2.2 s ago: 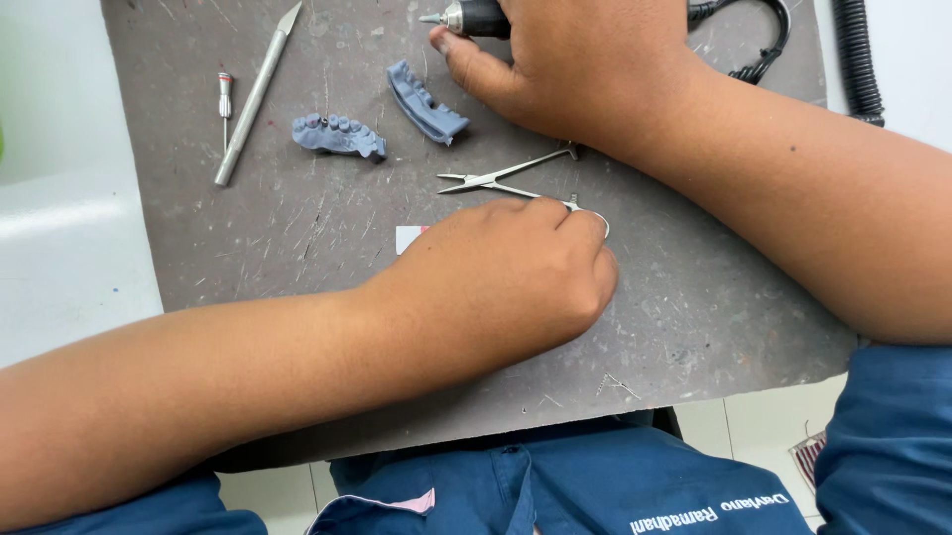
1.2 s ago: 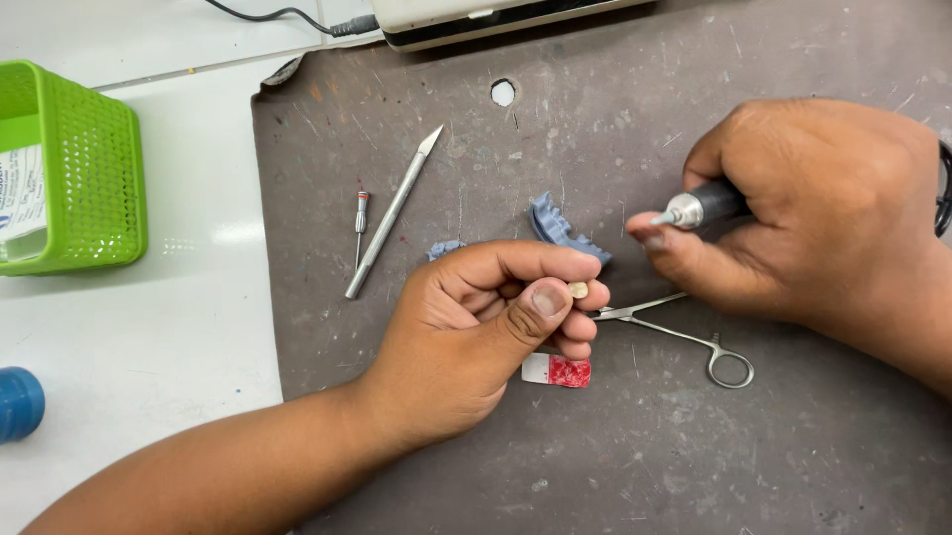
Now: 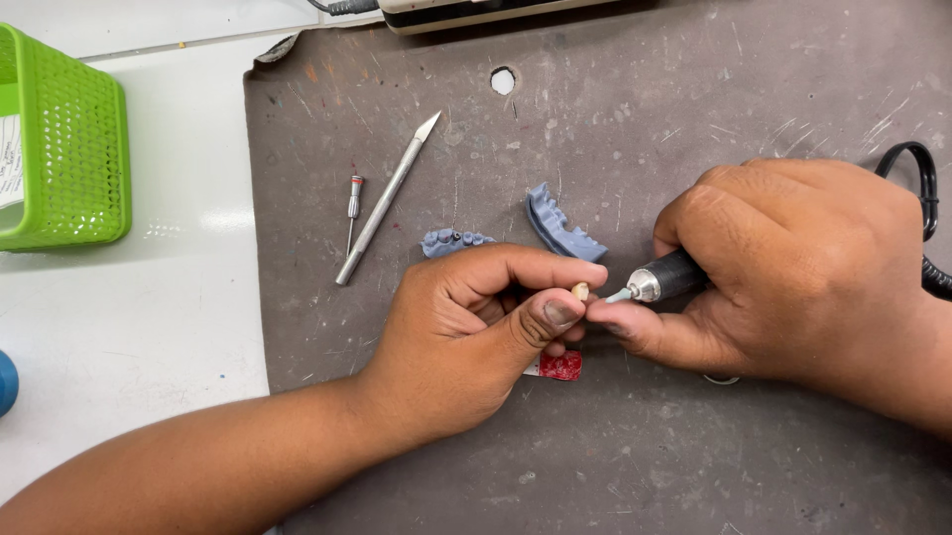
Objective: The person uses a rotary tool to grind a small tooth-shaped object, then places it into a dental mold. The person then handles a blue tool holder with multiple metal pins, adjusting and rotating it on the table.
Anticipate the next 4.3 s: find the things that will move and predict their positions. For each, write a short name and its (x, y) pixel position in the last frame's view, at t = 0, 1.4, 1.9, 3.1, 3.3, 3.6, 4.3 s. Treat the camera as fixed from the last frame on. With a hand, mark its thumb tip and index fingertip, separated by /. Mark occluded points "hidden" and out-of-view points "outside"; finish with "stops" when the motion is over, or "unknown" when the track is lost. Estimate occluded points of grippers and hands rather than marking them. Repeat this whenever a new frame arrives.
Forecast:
black rotary handpiece: (677, 273) (656, 270) (651, 274) (683, 278) (703, 316) (711, 328) (726, 292)
left hand: (566, 305)/(593, 282) (569, 299)/(593, 278) (571, 300)/(591, 276) (566, 286)/(587, 267) (572, 277)/(601, 266) (560, 296)/(604, 273) (583, 294)/(597, 274)
right hand: (594, 303)/(696, 251) (598, 300)/(714, 260) (598, 297)/(720, 268) (604, 299)/(679, 262) (575, 299)/(625, 271) (581, 271)/(615, 253) (613, 260)/(618, 242)

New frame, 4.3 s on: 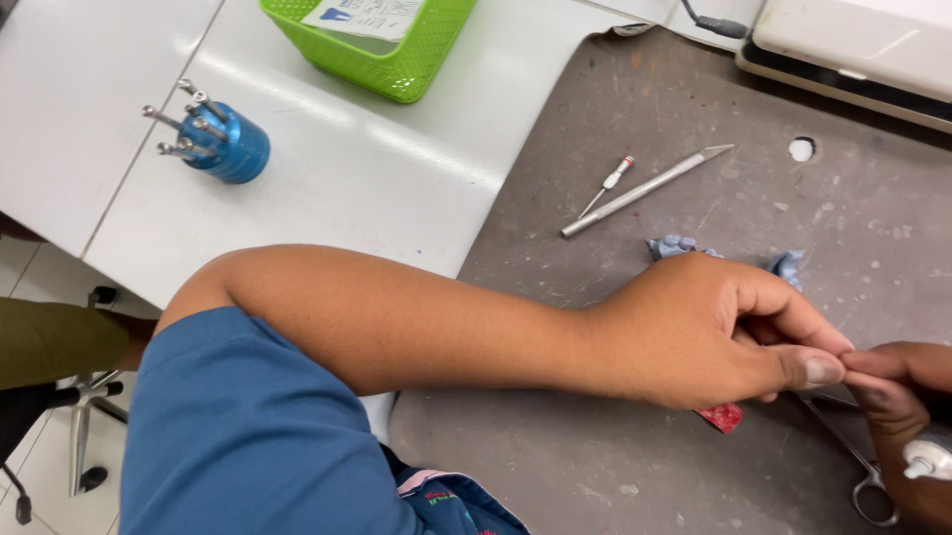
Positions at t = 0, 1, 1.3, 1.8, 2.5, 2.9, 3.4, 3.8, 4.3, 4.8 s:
black rotary handpiece: (934, 458) (936, 422) (922, 421) (909, 421) (908, 417) (907, 415) (904, 417) (905, 416) (901, 419) (897, 421)
left hand: (836, 377)/(835, 368) (810, 397)/(811, 393) (809, 398)/(809, 397) (815, 403)/(810, 400) (811, 400)/(805, 397) stops
right hand: (813, 365)/(820, 352) (822, 402)/outside (824, 407)/outside (823, 408)/outside (816, 401)/outside (814, 404)/outside (813, 407)/outside (806, 408)/outside (807, 408)/outside (805, 412)/outside

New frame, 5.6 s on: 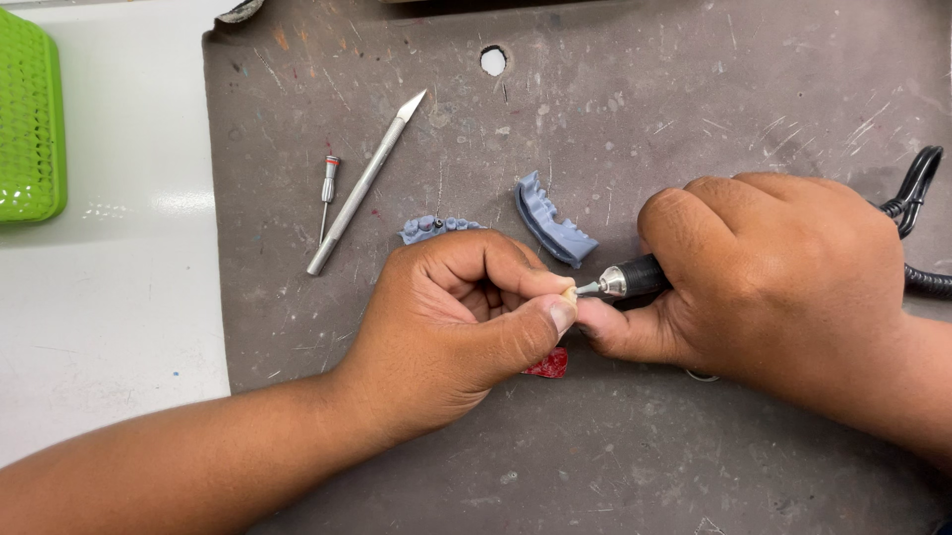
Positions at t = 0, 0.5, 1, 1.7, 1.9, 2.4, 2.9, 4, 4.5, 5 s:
black rotary handpiece: (643, 276) (644, 277) (642, 281) (659, 275) (656, 272) (650, 283) (648, 281) (673, 276) (663, 291) (651, 299)
small ivory tooth crown: (570, 296) (570, 295) (568, 297) (572, 295) (574, 296) (576, 302) (576, 303) (583, 304) (590, 324) (585, 324)
left hand: (557, 311)/(557, 305) (559, 310)/(558, 308) (557, 312)/(554, 311) (551, 305)/(572, 295) (553, 307)/(572, 300) (559, 311)/(573, 305) (563, 313)/(573, 307) (565, 311)/(584, 309) (580, 338)/(593, 319) (579, 333)/(586, 315)
right hand: (573, 310)/(713, 276) (572, 308)/(713, 273) (578, 302)/(720, 273) (578, 306)/(693, 248) (576, 308)/(695, 246) (577, 311)/(706, 263) (575, 314)/(703, 263) (584, 306)/(708, 254) (599, 314)/(732, 256) (599, 315)/(729, 261)

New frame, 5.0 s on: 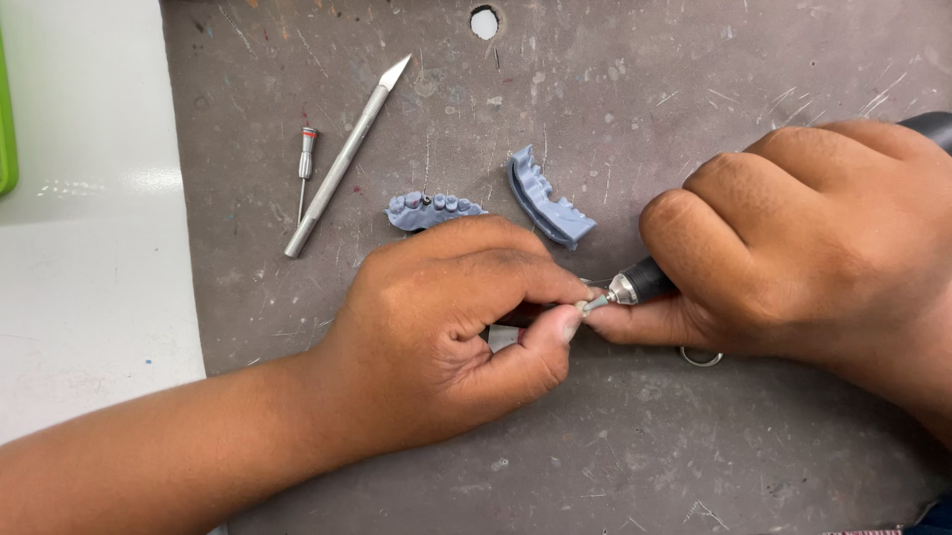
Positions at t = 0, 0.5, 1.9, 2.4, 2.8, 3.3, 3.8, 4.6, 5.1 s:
black rotary handpiece: (650, 279) (667, 255) (646, 280) (645, 289) (653, 278) (645, 280) (644, 263) outside (640, 171)
small ivory tooth crown: (582, 308) (587, 283) (578, 314) (581, 317) (581, 312) (581, 316) (582, 319) (576, 414) hidden
left hand: (575, 317)/(583, 298) (573, 290)/(595, 267) (578, 320)/(581, 297) (588, 322)/(590, 296) (584, 324)/(584, 296) (586, 323)/(588, 297) (579, 328)/(584, 294) (577, 418)/(550, 403) outside
right hand: (595, 297)/(734, 240) (595, 274)/(726, 227) (585, 301)/(721, 250) (585, 309)/(716, 252) (591, 299)/(746, 260) (585, 302)/(734, 258) (581, 293)/(724, 253) (592, 90)/(624, 95) (521, 407)/(580, 338)

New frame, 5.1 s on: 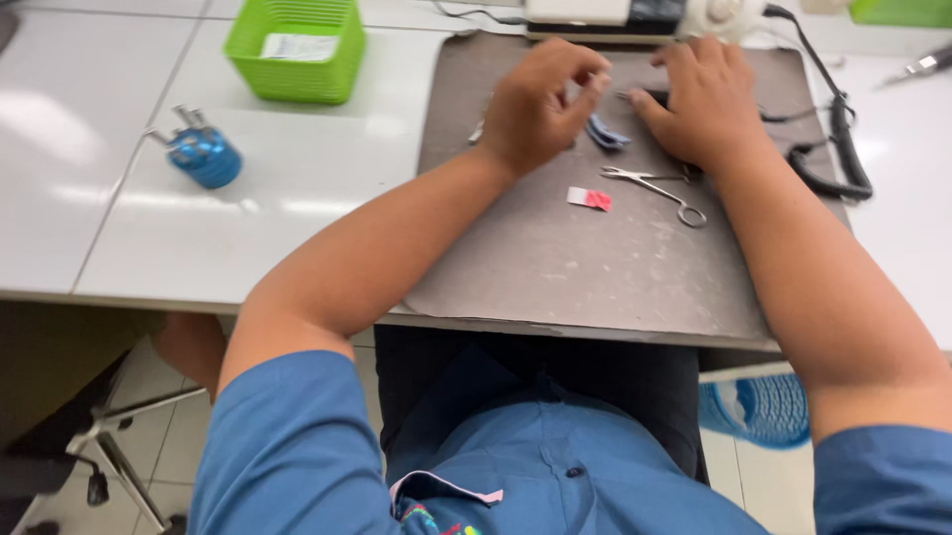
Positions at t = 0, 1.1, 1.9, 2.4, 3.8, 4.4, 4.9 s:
black rotary handpiece: (657, 98) (697, 85) stops
blue dental model with metal post: (557, 116) (557, 116) (557, 116) (564, 128) (568, 125) (557, 130) (394, 193)
left hand: (616, 68)/(615, 57) (495, 37)/(509, 41) (556, 89)/(555, 89) (548, 111)/(550, 107) (555, 106)/(554, 105) (531, 103)/(530, 103) (352, 164)/(359, 157)
right hand: (618, 81)/(642, 42) (640, 140)/(658, 97) (586, 129)/(594, 96) (577, 143)/(583, 127) (579, 140)/(587, 128) (557, 141)/(564, 124) (611, 111)/(648, 86)

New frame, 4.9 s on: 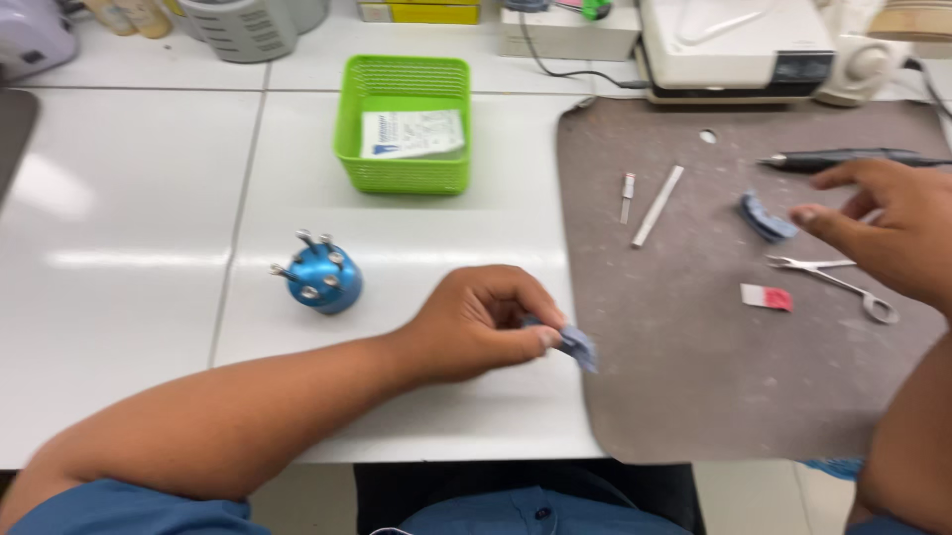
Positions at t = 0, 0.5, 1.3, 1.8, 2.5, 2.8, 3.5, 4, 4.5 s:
blue dental model with metal post: (571, 343) (585, 302) (420, 364) (359, 486) (365, 514) (382, 532) outside (267, 432) outside
curved blue dental arch model: (765, 218) (766, 203) (556, 369) (400, 527) outside outside outside (280, 485) (18, 367)
left hand: (553, 338)/(558, 326) (556, 294)/(563, 283) (371, 419)/(364, 406) outside outside/(291, 528) outside outside (209, 479)/(202, 458) outside
right hand: (794, 216)/(830, 184) (744, 218)/(746, 182) (559, 376)/(543, 340) (333, 528)/(347, 495) outside outside outside (240, 524)/(230, 487) outside

